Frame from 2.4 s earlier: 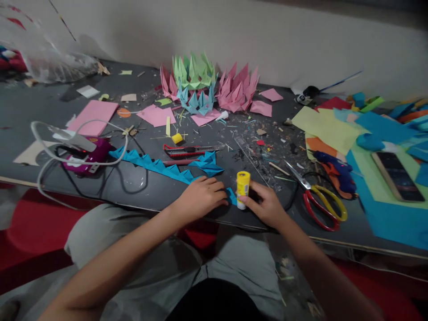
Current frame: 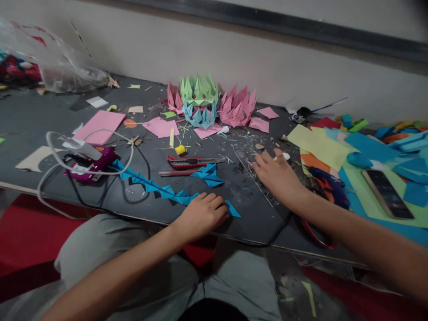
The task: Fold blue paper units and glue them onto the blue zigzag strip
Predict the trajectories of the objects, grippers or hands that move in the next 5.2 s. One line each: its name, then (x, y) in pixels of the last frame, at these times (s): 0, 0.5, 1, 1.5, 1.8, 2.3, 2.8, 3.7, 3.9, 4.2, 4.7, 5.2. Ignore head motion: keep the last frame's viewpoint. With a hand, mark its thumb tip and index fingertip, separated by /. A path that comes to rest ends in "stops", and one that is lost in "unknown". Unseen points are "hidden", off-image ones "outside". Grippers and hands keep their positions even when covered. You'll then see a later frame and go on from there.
blue zigzag paper strip: (169, 193) (163, 200) (163, 201) (167, 201) (165, 201) (166, 200) (168, 199) (168, 199) (169, 202) (171, 202) (175, 203) (176, 201)
folded blue paper unit: (210, 175) (212, 173) (252, 205) (249, 213) (246, 213) (243, 210) (239, 210) (238, 208) (238, 207) (238, 207) stops
left hand: (227, 216)/(222, 211) (225, 214)/(221, 211) (226, 213)/(226, 207) (228, 214)/(228, 206) (229, 213)/(228, 205) (229, 213)/(229, 207) (229, 214)/(229, 209) (228, 214)/(227, 215) (229, 219)/(228, 216) (234, 229)/(230, 216) (238, 237)/(233, 212) (235, 238)/(232, 211)
right hand: (257, 167)/(245, 172) (219, 182)/(213, 170) (260, 209)/(257, 208) (255, 218)/(251, 217) (257, 213)/(253, 215) (252, 214)/(247, 217) (248, 211)/(244, 212) (245, 209)/(239, 210) (243, 211)/(234, 209) (243, 220)/(231, 210) (239, 228)/(232, 211) (237, 229)/(230, 212)

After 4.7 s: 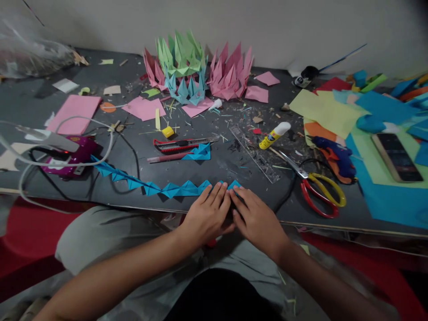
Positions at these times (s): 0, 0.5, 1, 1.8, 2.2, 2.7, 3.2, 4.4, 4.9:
yellow glue stick: (274, 136) (274, 136) (274, 136) (274, 136) (274, 136) (272, 135) (274, 154) (256, 184) (253, 184)
folded blue paper unit: (235, 186) (234, 185) (231, 186) (237, 197) (237, 197) (239, 193) (240, 191) stops
folded blue paper unit: (203, 152) (203, 152) (203, 152) (233, 154) (242, 176) (238, 184) (228, 181) (229, 178) (229, 173)
left hand: (235, 217)/(230, 192) (232, 218)/(228, 192) (236, 223)/(229, 191) (233, 215)/(228, 199) (250, 189)/(240, 172) (239, 184)/(234, 173) (226, 191)/(235, 192) (237, 198)/(232, 191) (236, 192)/(234, 184)
right hand: (236, 208)/(228, 192) (234, 209)/(226, 193) (231, 189)/(225, 189) (237, 151)/(226, 147) (250, 186)/(234, 186) (271, 144)/(288, 133) (275, 155)/(272, 154) (245, 189)/(249, 191) (244, 190)/(249, 192)

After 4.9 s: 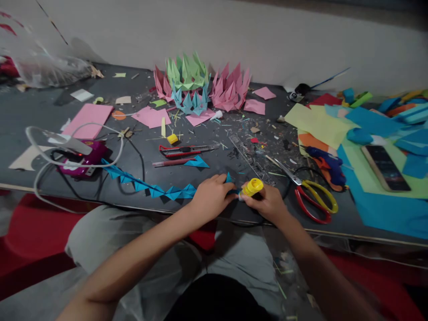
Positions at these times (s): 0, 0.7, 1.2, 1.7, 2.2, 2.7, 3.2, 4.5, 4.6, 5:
yellow glue stick: (251, 189) (273, 182) (273, 183) (275, 181) (252, 191) (268, 189) (283, 154) (274, 155) stops
blue zigzag paper strip: (171, 193) (171, 194) (167, 208) (166, 211) (166, 199) (164, 198) (163, 198) (159, 196) stops
folded blue paper unit: (239, 193) (240, 193) (239, 194) (237, 190) (238, 203) (236, 202) (236, 193) (234, 190) stops
left hand: (235, 197)/(233, 190) (233, 197)/(224, 185) (231, 200)/(222, 193) (229, 193)/(231, 186) (229, 196)/(231, 200) (224, 194)/(229, 198) (228, 196)/(233, 190) (223, 176)/(229, 154) (224, 175)/(224, 153) (229, 174)/(229, 176)
right hand: (242, 194)/(247, 197) (261, 185)/(259, 185) (261, 185)/(258, 185) (262, 183)/(259, 182) (241, 198)/(242, 198) (257, 192)/(257, 193) (275, 169)/(271, 150) (262, 170)/(259, 159) (262, 171)/(258, 161) (270, 176)/(267, 169)

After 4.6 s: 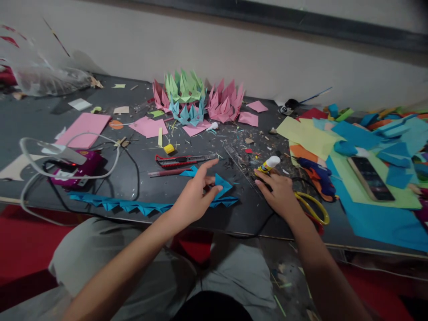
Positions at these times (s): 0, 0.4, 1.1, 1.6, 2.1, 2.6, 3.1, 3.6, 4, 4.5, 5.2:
blue zigzag paper strip: (154, 208) (154, 208) (159, 209) (158, 210) (156, 211) (159, 210) (160, 208) (161, 208) (163, 208) (164, 207) (166, 199)
folded blue paper unit: (222, 185) (225, 185) (257, 192) (251, 201) (252, 200) (251, 206) (246, 205) (243, 201) (242, 202) (246, 205) (246, 205)
left hand: (219, 187)/(220, 164) (224, 186)/(225, 187) (236, 207)/(233, 194) (230, 206)/(232, 200) (227, 200)/(230, 194) (232, 204)/(236, 198) (231, 203)/(234, 197) (231, 203)/(235, 198) (230, 204)/(233, 198) (229, 204)/(232, 197) (232, 209)/(234, 206)
right hand: (257, 181)/(253, 171) (265, 186)/(262, 180) (264, 195)/(268, 192) (261, 199)/(255, 199) (262, 198)/(256, 200) (257, 200)/(249, 201) (246, 195)/(241, 196) (246, 205)/(243, 205) (244, 202)/(242, 206) (241, 201)/(240, 204) (240, 202)/(237, 203)

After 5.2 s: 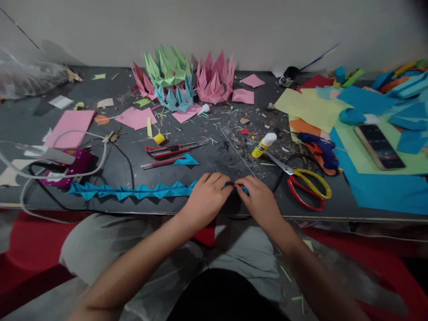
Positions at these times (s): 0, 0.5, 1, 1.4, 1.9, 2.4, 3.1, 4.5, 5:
folded blue paper unit: (226, 186) (224, 185) (223, 189) (224, 191) (225, 192) (224, 193) (224, 194) (224, 190) (225, 189)
left hand: (228, 193)/(231, 190) (231, 206)/(235, 193) (233, 216)/(236, 199) (228, 216)/(234, 201) (228, 218)/(235, 203) (229, 218)/(235, 204) (228, 219)/(235, 203) (230, 215)/(236, 200) (231, 216)/(237, 200)
right hand: (236, 186)/(233, 187) (239, 205)/(230, 190) (239, 203)/(230, 196) (232, 177)/(238, 178) (235, 180)/(239, 179) (239, 174)/(243, 176) (244, 169)/(242, 172) (242, 165)/(241, 164) (248, 161)/(246, 156)

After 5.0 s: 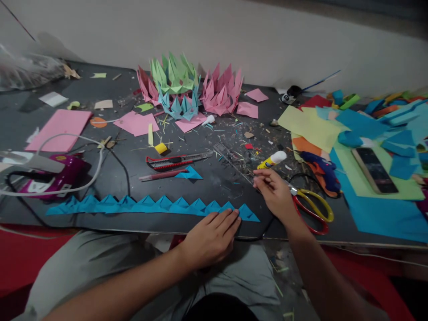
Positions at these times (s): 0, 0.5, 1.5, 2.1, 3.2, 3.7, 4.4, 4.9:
right hand: (255, 179)/(252, 173) (246, 184)/(245, 183) (249, 185)/(246, 189) (246, 186)/(248, 185) (245, 186)/(246, 180) (246, 183)/(246, 181) (249, 180)/(248, 180) (246, 184)/(242, 185)

